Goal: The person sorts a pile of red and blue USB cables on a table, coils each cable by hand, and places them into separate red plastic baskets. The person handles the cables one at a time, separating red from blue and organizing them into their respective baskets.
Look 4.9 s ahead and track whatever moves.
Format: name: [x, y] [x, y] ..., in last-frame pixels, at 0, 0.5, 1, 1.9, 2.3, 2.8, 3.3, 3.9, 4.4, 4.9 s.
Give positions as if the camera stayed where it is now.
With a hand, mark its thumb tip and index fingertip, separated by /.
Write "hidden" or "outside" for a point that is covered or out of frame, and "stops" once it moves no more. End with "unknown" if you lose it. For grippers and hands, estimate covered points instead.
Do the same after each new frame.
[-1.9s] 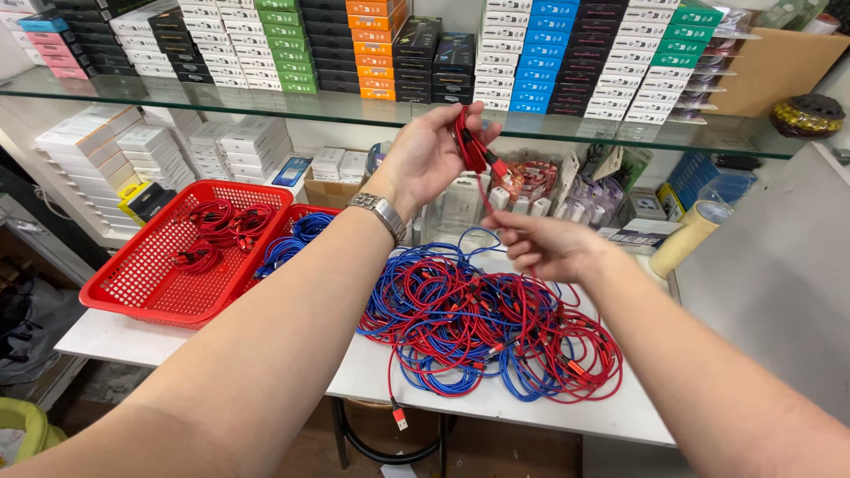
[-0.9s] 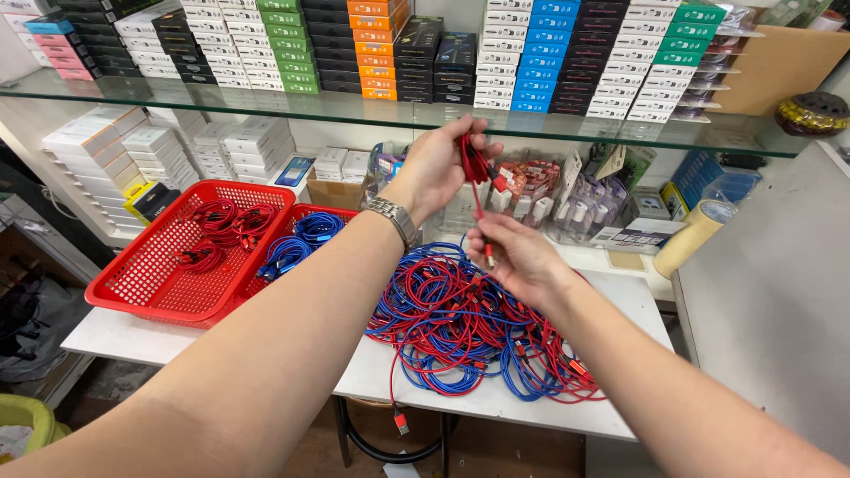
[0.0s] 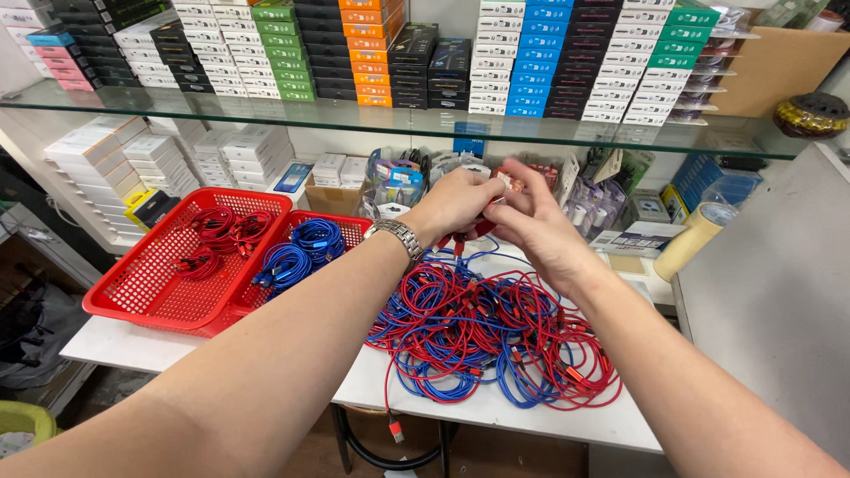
red USB cable: [478, 223] [491, 223] [503, 229] [508, 231] [493, 244] [429, 234] [300, 198] [207, 256] [207, 257] [202, 261]
left hand: [502, 181]/[502, 203] [520, 169]/[498, 195] [527, 176]/[503, 207] [515, 179]/[498, 196] [512, 196]/[488, 204] [441, 175]/[429, 197] [280, 193]/[293, 188] [174, 259]/[185, 260] [179, 251]/[188, 253] [197, 215]/[209, 212]
right hand: [495, 206]/[505, 171] [503, 212]/[491, 203] [508, 218]/[495, 196] [517, 206]/[502, 217] [507, 212]/[496, 224] [437, 211]/[426, 207] [311, 182]/[309, 185] [219, 253]/[218, 253] [219, 248]/[218, 247] [216, 199]/[210, 209]

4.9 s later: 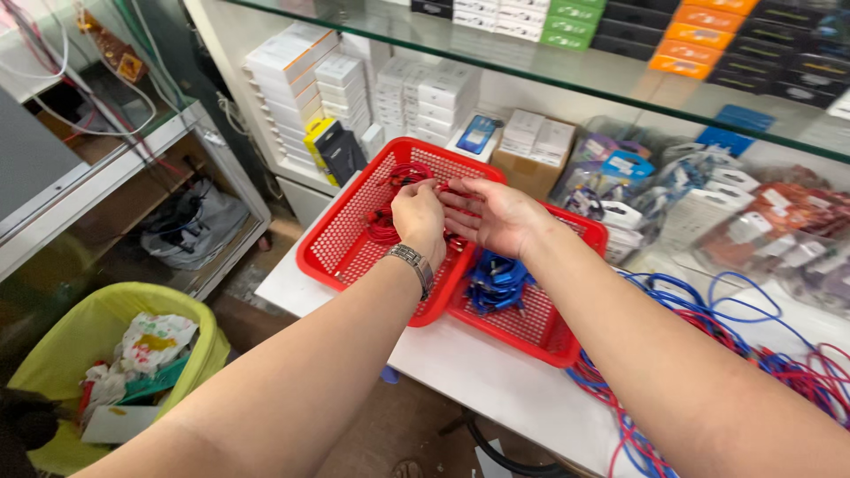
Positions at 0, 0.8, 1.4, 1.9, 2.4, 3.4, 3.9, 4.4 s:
red USB cable: hidden outside outside outside outside [823, 322] outside outside
left hand: [426, 187]/[434, 183] [791, 315]/[793, 302] outside outside outside [801, 266]/[797, 274] outside outside
right hand: [465, 178]/[448, 186] outside outside outside outside outside outside/[839, 346] outside

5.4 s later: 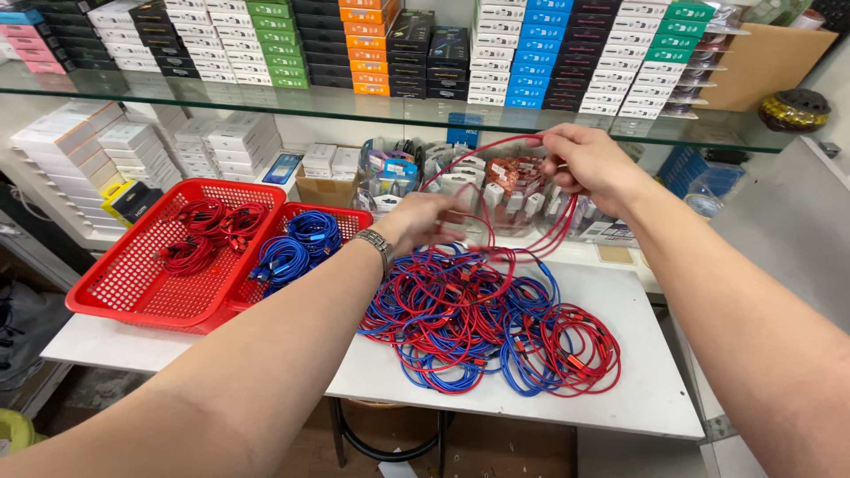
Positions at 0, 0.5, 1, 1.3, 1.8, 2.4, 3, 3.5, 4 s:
red USB cable: [518, 199] [411, 227] [447, 174] [473, 99] [407, 160] [487, 208] [488, 191] [492, 191] [493, 143]
left hand: [456, 202]/[467, 211] [422, 145]/[445, 158] [357, 194]/[356, 205] [396, 179]/[390, 186] [415, 147]/[439, 169] [365, 163]/[370, 165] [460, 191]/[460, 203] [463, 194]/[457, 214] [422, 131]/[434, 141]
right hand: [543, 137]/[528, 146] [450, 205]/[436, 211] [520, 165]/[527, 160] [551, 102]/[548, 118] [453, 224]/[449, 201] [569, 198]/[564, 211] [511, 197]/[503, 212] [512, 191]/[502, 203] [561, 162]/[554, 174]

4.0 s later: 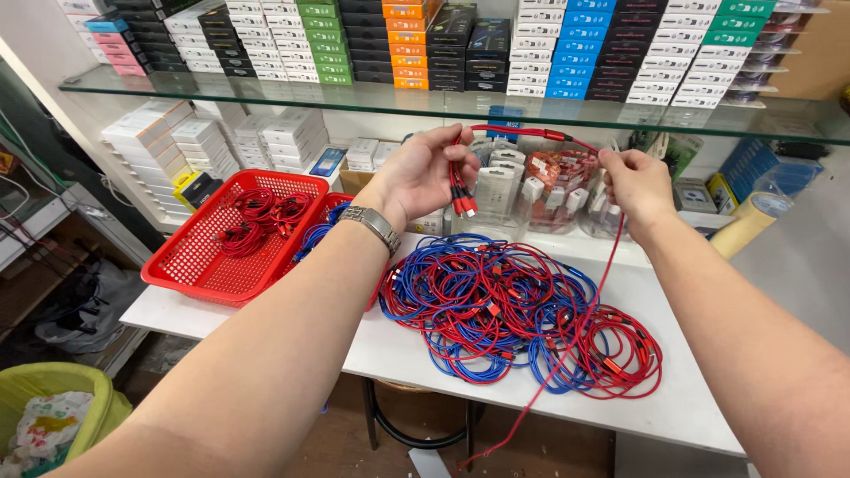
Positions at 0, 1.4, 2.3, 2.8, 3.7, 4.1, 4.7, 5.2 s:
red USB cable: [531, 134] [455, 185] [460, 182] [509, 209] [498, 209] [476, 158] [490, 204] [499, 196]
left hand: [458, 121]/[470, 130] [471, 136]/[480, 148] [485, 141]/[490, 154] [513, 161]/[518, 182] [493, 160]/[497, 187] [495, 142]/[494, 152] [492, 156]/[480, 178] [480, 187]/[484, 193]
right hand: [604, 155]/[595, 167] [454, 241]/[440, 262] [480, 235]/[470, 259] [546, 188]/[540, 198] [557, 188]/[554, 202] [469, 243]/[454, 256] [519, 184]/[504, 186] [543, 199]/[533, 199]

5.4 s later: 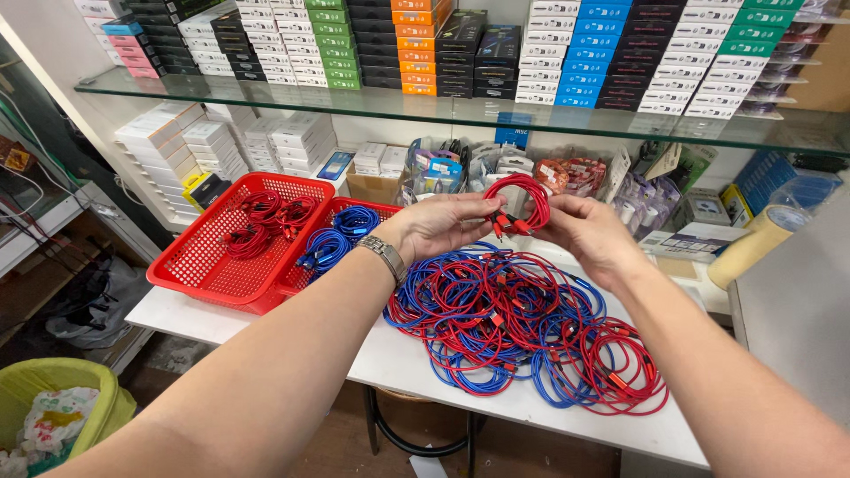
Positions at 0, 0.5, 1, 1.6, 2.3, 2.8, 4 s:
red USB cable: [517, 204] [528, 220] [545, 228] [524, 225] [363, 208] [263, 240] [274, 254]
left hand: [491, 200]/[502, 202] [506, 218]/[514, 217] [529, 225]/[530, 223] [509, 214]/[502, 210] [349, 215]/[343, 205] [257, 246]/[256, 240] [373, 200]/[374, 200]
right hand: [542, 208]/[533, 206] [565, 208]/[540, 210] [543, 230]/[537, 230] [547, 216]/[535, 209] [388, 205]/[385, 201] [279, 235]/[284, 226] [391, 228]/[394, 220]

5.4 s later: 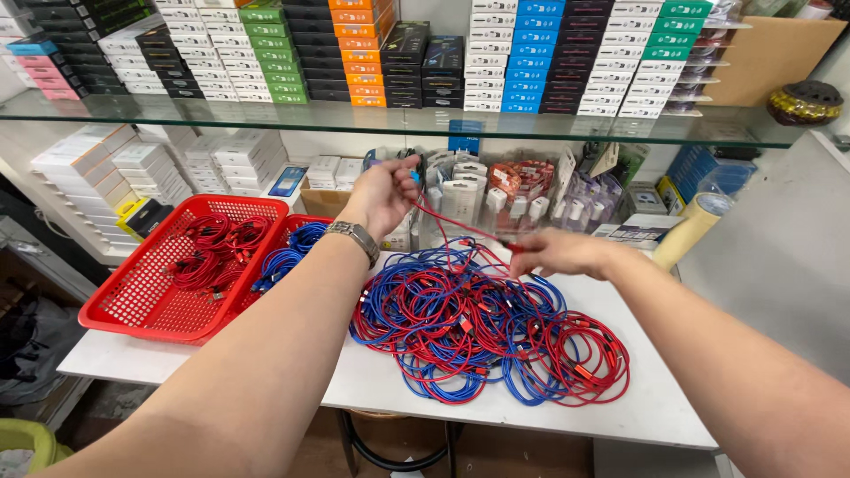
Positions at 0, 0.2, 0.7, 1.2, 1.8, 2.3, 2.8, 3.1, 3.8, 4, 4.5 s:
red USB cable: [465, 232] [466, 203] [417, 231] [441, 218] [446, 203] [496, 216] [522, 213] [507, 177] [437, 229] [498, 197] [461, 216]
left hand: [403, 160]/[417, 157] [362, 183]/[380, 180] [401, 178]/[429, 198] [442, 180]/[453, 215] [478, 220]/[498, 229] [443, 194]/[452, 209] [475, 205]/[471, 229] [455, 190]/[463, 213] [440, 183]/[450, 197] [483, 195]/[499, 217] [471, 167]/[488, 174]
right hand: [509, 263]/[508, 271] [508, 194]/[508, 201] [435, 197]/[423, 217] [467, 245]/[469, 251] [526, 140]/[511, 163] [571, 281]/[560, 283] [575, 224]/[559, 239] [574, 159]/[567, 177] [480, 231]/[457, 248] [551, 161]/[538, 176] [474, 250]/[461, 273]

